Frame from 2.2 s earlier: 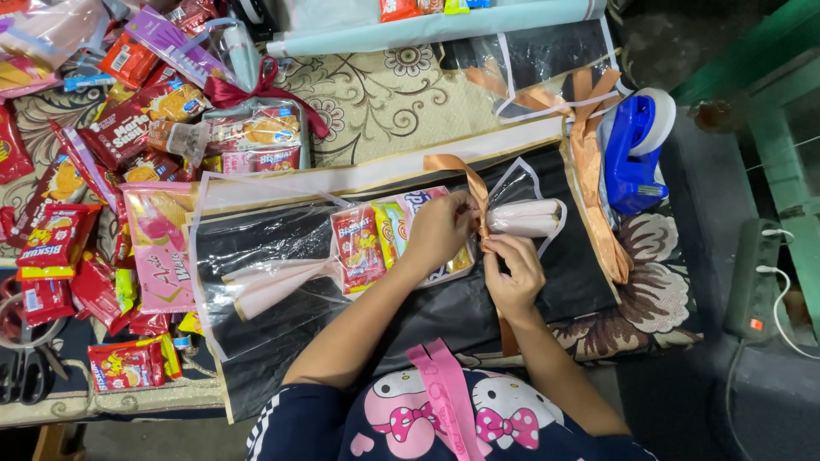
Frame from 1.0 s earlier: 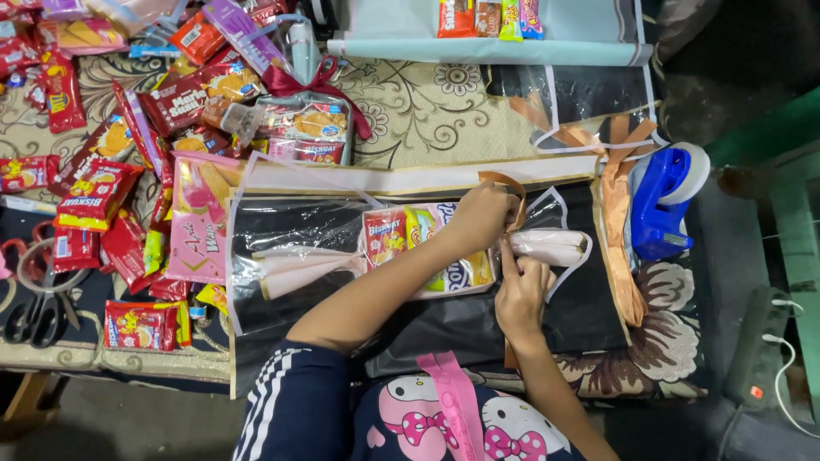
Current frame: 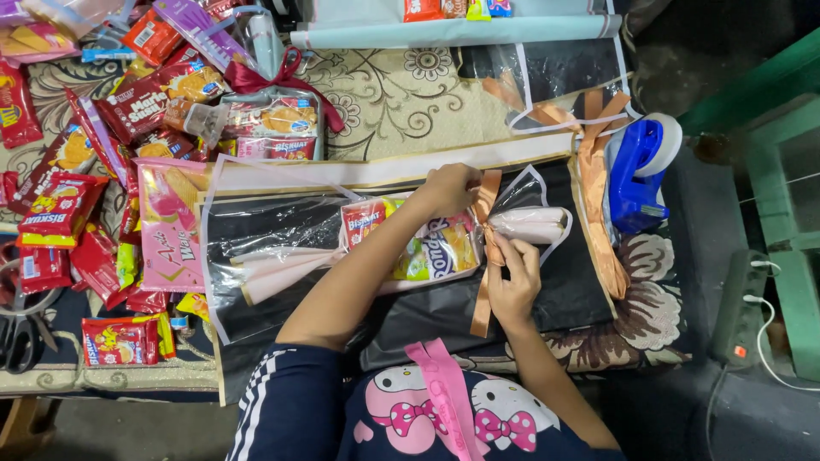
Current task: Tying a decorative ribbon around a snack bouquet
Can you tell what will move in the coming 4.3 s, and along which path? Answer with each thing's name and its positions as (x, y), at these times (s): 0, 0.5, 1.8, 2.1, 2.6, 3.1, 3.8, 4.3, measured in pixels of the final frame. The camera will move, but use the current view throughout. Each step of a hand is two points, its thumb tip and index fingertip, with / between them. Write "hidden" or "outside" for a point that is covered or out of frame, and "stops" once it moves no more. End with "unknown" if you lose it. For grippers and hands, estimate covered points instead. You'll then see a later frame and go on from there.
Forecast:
left hand: (476, 192)/(481, 185) (486, 196)/(486, 192) (476, 214)/(472, 173) (474, 212)/(474, 197) (468, 205)/(472, 194) (469, 216)/(480, 204) (481, 224)/(472, 221) (471, 220)/(473, 218)
right hand: (496, 246)/(498, 232) (488, 250)/(483, 247) (484, 204)/(484, 181) (495, 206)/(489, 196) (495, 215)/(491, 208) (495, 221)/(495, 212) (500, 206)/(498, 197) (480, 221)/(479, 180)

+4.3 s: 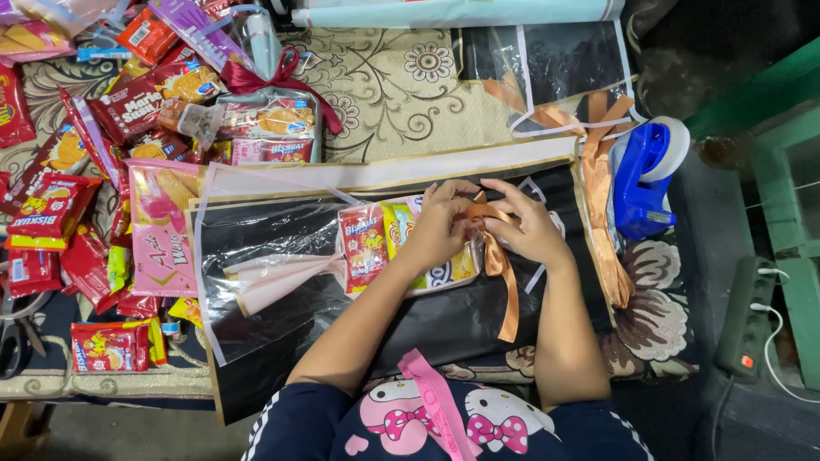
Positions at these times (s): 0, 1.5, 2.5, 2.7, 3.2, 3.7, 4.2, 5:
right hand: (481, 225)/(481, 183) (490, 226)/(495, 218) (492, 222)/(492, 218) (486, 226)/(490, 216) (494, 216)/(510, 189) (502, 253)/(509, 239) (497, 263)/(505, 257) (488, 250)/(489, 251)

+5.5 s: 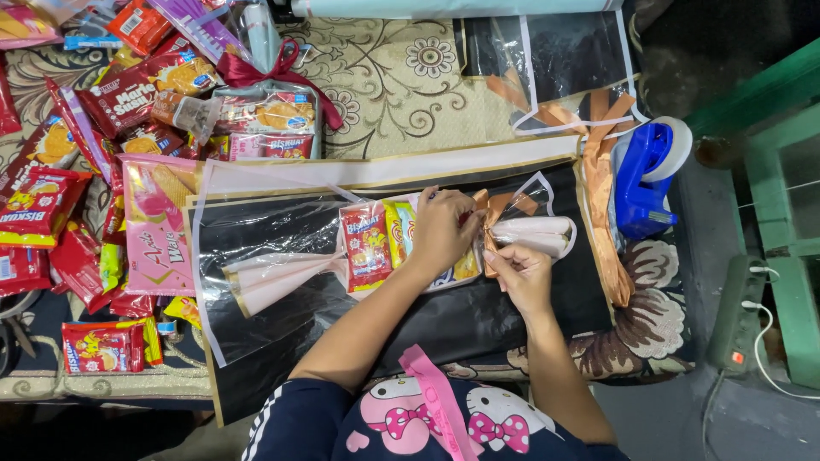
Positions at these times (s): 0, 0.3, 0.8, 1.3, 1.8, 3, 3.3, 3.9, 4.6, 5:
left hand: (481, 216)/(474, 218) (483, 215)/(474, 216) (482, 214)/(475, 216) (480, 215)/(475, 213) (480, 215)/(474, 210) (476, 211)/(477, 201) (477, 212)/(467, 205) (493, 224)/(485, 211) (489, 233)/(505, 223) (495, 230)/(500, 223)
right hand: (488, 253)/(490, 260) (491, 253)/(499, 248) (493, 195)/(497, 212) (508, 188)/(558, 157) (507, 276)/(499, 263) (542, 213)/(542, 201) (541, 196)/(544, 189) (556, 181)/(548, 192) (563, 210)/(566, 205) (560, 228)/(563, 202)

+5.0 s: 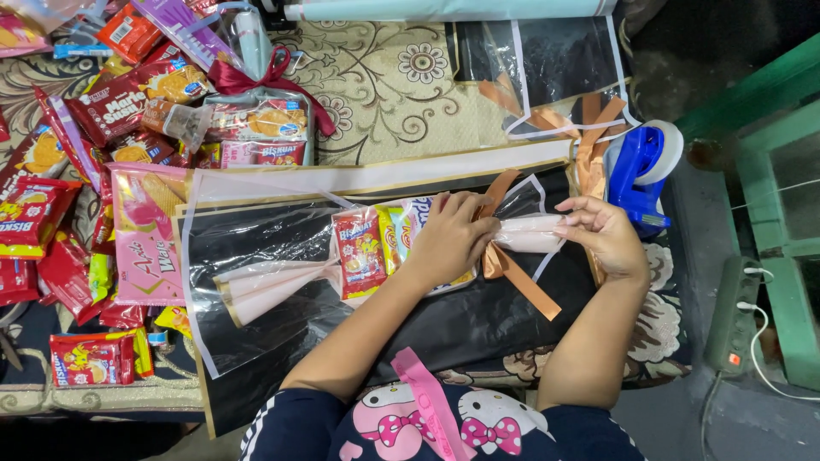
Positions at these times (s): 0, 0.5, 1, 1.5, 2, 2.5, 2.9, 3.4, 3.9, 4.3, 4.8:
left hand: (491, 235)/(496, 227) (491, 239)/(497, 233) (497, 232)/(495, 232) (496, 233)/(493, 225) (499, 231)/(490, 229) (499, 232)/(490, 229) (498, 231)/(498, 217) (498, 231)/(493, 223) (498, 229)/(491, 224) (490, 219)/(481, 213) (491, 220)/(483, 205)
right hand: (556, 231)/(558, 206) (558, 227)/(555, 213) (555, 221)/(554, 209) (548, 230)/(553, 213) (566, 203)/(570, 194) (531, 198)/(529, 192) (539, 218)/(536, 196) (544, 212)/(543, 209) (553, 203)/(545, 199) (569, 198)/(569, 194) (551, 234)/(557, 188)

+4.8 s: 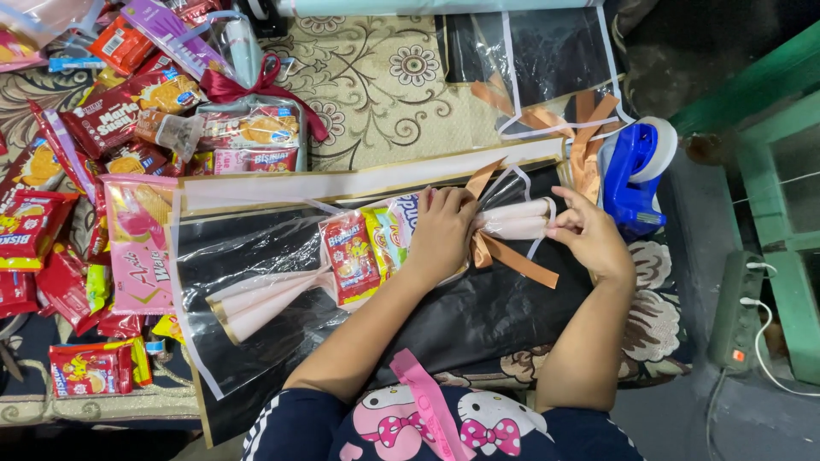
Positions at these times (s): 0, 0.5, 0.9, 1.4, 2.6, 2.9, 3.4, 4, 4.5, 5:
cellophane-wrapped snack bouquet: (378, 250) (378, 252) (379, 251) (390, 249) (460, 187) (485, 183) (456, 229) (420, 220) (413, 222) (411, 222)
orange satin ribbon: (478, 233) (484, 234) (481, 233) (489, 257) (490, 283) (433, 274) (364, 230) (327, 231) stops
left hand: (485, 222)/(477, 206) (485, 220)/(467, 177) (466, 326)/(470, 313) (427, 322)/(433, 309) (418, 306)/(422, 282) (359, 272)/(396, 262) (241, 259)/(256, 221) (463, 231)/(443, 183) (464, 191)/(432, 157) (443, 179)/(412, 167)
right hand: (546, 235)/(550, 188) (497, 198)/(497, 188) (461, 207)/(458, 197) (420, 199)/(433, 199) (491, 184)/(480, 195) (499, 191)/(479, 196) (444, 246)/(429, 240) (400, 253)/(390, 246) (476, 279)/(467, 274) (518, 266)/(537, 231)

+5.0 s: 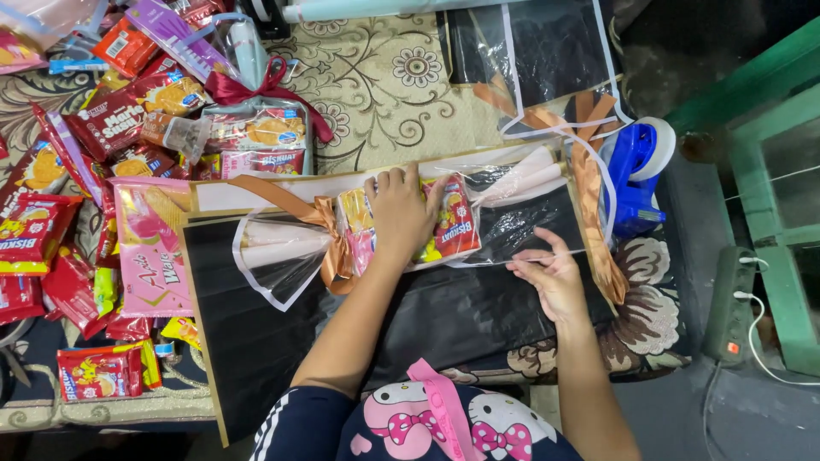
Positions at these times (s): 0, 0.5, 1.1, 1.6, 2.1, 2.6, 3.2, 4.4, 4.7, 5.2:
cellophane-wrapped snack bouquet: (414, 223) (415, 225) (414, 224) (408, 236) (409, 236) (407, 236) (402, 237) stops
orange satin ribbon: (333, 234) (334, 236) (332, 236) (324, 246) (327, 246) (323, 246) (316, 245) stops
left hand: (446, 181)/(414, 168) (443, 181)/(413, 168) (442, 180)/(413, 170) (425, 173)/(404, 178) (431, 189)/(408, 193) (426, 188)/(402, 196) (421, 189)/(396, 195) (493, 271)/(475, 179) (479, 287)/(492, 192) (474, 281)/(480, 187)
right hand: (519, 265)/(537, 230) (523, 243)/(544, 213) (476, 271)/(471, 252) (478, 273)/(484, 264) (566, 234)/(636, 198) (601, 197)/(607, 176) (576, 177)/(573, 144) (550, 165)/(559, 161) (554, 167)/(562, 160) (610, 179)/(614, 172)

